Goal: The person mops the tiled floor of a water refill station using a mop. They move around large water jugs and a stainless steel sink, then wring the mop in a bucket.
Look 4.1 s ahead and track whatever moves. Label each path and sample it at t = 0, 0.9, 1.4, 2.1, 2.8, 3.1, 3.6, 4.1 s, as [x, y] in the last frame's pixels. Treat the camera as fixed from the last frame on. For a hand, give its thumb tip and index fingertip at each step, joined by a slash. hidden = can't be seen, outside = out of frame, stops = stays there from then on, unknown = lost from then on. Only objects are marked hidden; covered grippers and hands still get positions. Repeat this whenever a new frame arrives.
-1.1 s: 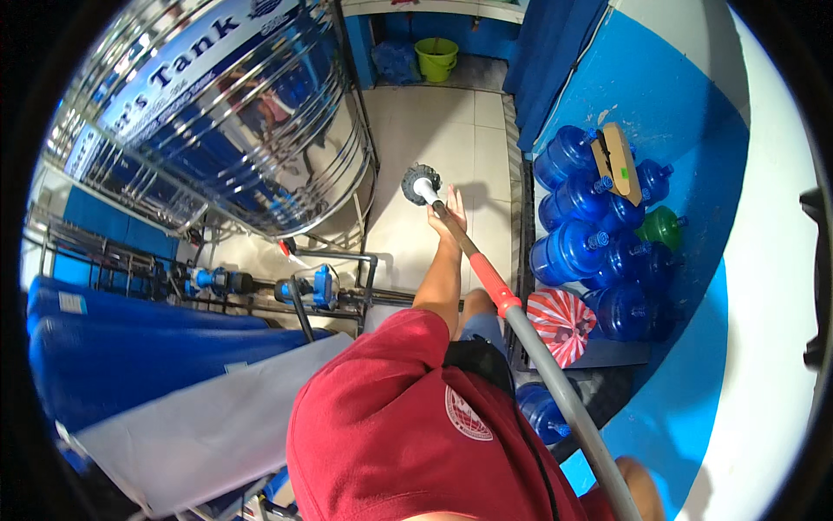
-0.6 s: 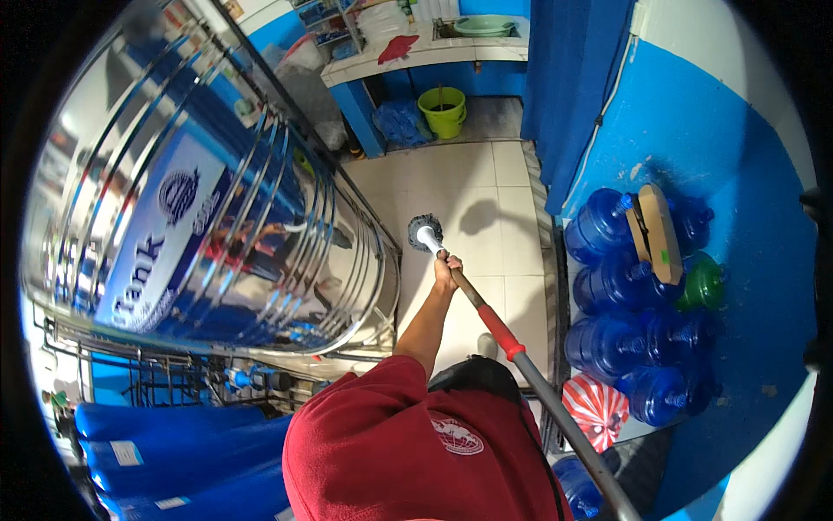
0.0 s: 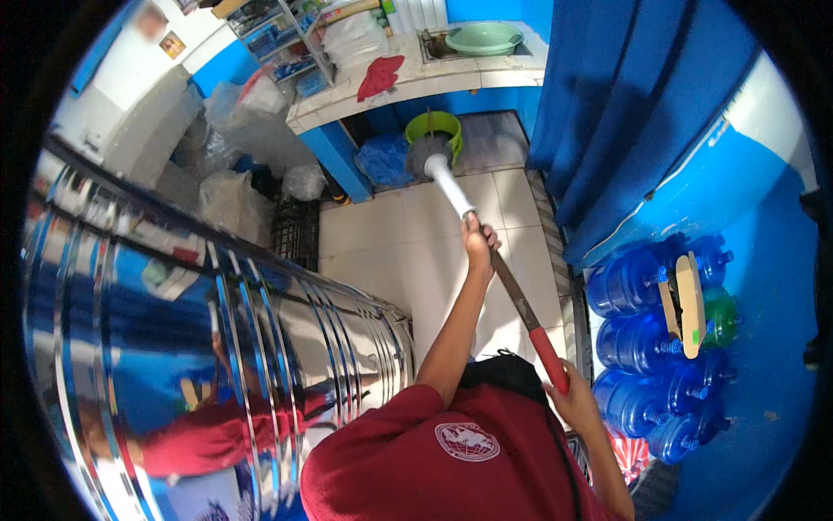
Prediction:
grey string mop with red grip: [501, 270] [495, 68] [463, 42] [464, 30] [426, 32] [431, 31] [435, 33] [421, 33]
left hand: [468, 212]/[476, 218] [481, 40]/[478, 49] [455, 23]/[451, 30] [463, 21]/[460, 28] [431, 30]/[432, 35] [435, 28]/[437, 32] [441, 16]/[443, 23] [423, 20]/[425, 24]
right hand: [543, 383]/[559, 359] [548, 120]/[547, 96] [481, 78]/[494, 78] [492, 22]/[496, 12] [387, 45]/[398, 42] [403, 38]/[416, 38] [428, 53]/[441, 49] [386, 68]/[398, 66]

